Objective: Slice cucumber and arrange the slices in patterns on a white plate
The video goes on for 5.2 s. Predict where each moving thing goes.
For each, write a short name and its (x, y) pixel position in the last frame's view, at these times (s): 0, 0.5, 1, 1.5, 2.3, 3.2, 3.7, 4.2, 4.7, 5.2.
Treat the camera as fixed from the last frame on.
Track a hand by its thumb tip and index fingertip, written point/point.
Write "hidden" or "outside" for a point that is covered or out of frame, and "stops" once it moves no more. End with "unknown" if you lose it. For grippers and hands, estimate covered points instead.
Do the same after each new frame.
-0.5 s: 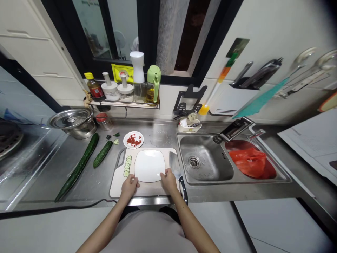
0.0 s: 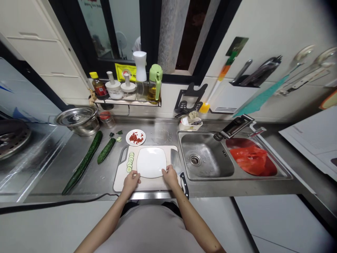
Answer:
thin cucumber slice: (129, 169) (129, 169) (129, 169) (129, 169) hidden (144, 157) (147, 156) (148, 156) (149, 160) (150, 156)
left hand: (140, 173)/(138, 174) (130, 174)/(129, 174) (126, 172)/(124, 172) (128, 171)/(125, 171) unknown
right hand: (164, 170)/(166, 169) (166, 168)/(168, 167) (163, 169)/(165, 168) (164, 169)/(165, 168) (168, 165)/(168, 162) (148, 156)/(146, 157) (151, 158)/(148, 156) (150, 159)/(149, 160) (151, 158)/(150, 160) (152, 155)/(151, 157)

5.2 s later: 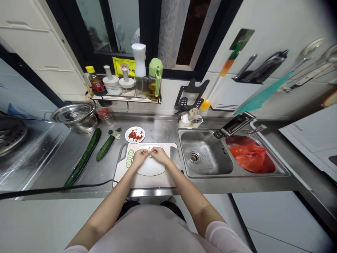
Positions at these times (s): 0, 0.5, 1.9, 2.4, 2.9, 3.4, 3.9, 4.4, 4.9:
left hand: (149, 152)/(148, 153) (149, 150)/(149, 151) (149, 148)/(150, 147) (149, 148)/(150, 147) (149, 148)/(150, 146) (149, 148)/(150, 146) (148, 147)/(149, 145) (135, 158)/(135, 155) (126, 167)/(124, 165)
right hand: (152, 153)/(151, 154) (153, 150)/(152, 151) (153, 152)/(152, 151) (153, 151)/(152, 150) (153, 153)/(152, 151) (153, 153)/(151, 151) (155, 151)/(153, 147) (163, 160)/(161, 157) (167, 166)/(167, 160)

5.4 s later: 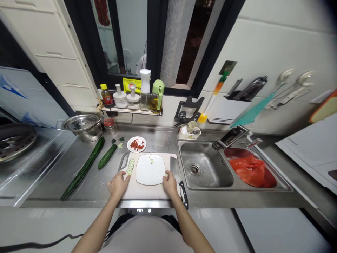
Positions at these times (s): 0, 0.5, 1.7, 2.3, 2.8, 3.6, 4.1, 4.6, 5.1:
thin cucumber slice: (129, 173) (129, 173) (143, 163) (145, 160) (144, 158) (144, 160) (147, 159) stops
left hand: (128, 175)/(125, 175) (128, 175)/(126, 175) (142, 163)/(140, 161) (143, 157)/(144, 164) (144, 161)/(141, 165) (145, 161)/(144, 161) (148, 160)/(146, 157) (150, 159)/(147, 155) (149, 160)/(147, 159)
right hand: (166, 177)/(165, 171) (168, 176)/(168, 171) (145, 162)/(145, 160) (148, 161)/(146, 160) (148, 163)/(146, 162) (147, 162)/(147, 164) (149, 161)/(149, 162) (152, 159)/(151, 160) (154, 159)/(153, 159)

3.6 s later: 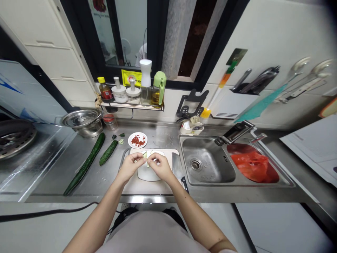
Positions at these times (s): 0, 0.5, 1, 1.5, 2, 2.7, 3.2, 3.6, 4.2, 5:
thin cucumber slice: (146, 157) (149, 156) (150, 155) stops
left hand: (147, 159)/(145, 159) (150, 157)/(147, 154) (151, 156)/(149, 152) (150, 157)/(148, 155) stops
right hand: (149, 160)/(149, 162) (151, 158)/(151, 159) (153, 156)/(153, 157) (156, 156)/(154, 155) (155, 153)/(154, 153) (155, 153)/(154, 153) (155, 153)/(154, 153) (155, 153)/(154, 153) (156, 152)/(155, 153) (155, 155)/(156, 155)

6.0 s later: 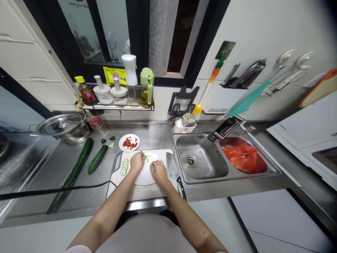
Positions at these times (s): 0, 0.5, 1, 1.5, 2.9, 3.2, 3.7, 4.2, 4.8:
thin cucumber slice: (123, 172) (123, 172) (123, 172) (123, 172) (134, 171) (138, 173) (139, 170) stops
left hand: (145, 156)/(144, 158) (136, 155)/(135, 154) (127, 172)/(126, 170) (119, 176)/(117, 173) (133, 170)/(132, 168) (140, 173)/(139, 172) (138, 167)/(139, 167) (139, 172)/(137, 163) (140, 174)/(137, 162)
right hand: (152, 165)/(152, 166) (153, 167)/(152, 169) (155, 171)/(153, 173) (158, 172)/(155, 174) (145, 170)/(143, 168) (141, 172)/(140, 173) (141, 170)/(140, 172) (141, 175)/(139, 175) (141, 175)/(139, 175)

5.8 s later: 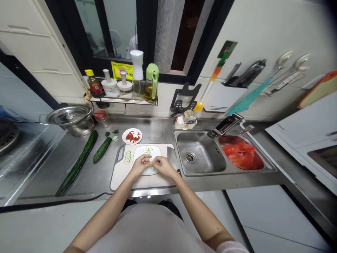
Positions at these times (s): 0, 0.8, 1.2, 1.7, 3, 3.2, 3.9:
thin cucumber slice: (151, 160) (157, 158) (157, 157) (158, 160) stops
right hand: (154, 164)/(153, 165) (159, 159)/(158, 160) (160, 160)/(159, 159) (159, 163)/(158, 160) stops

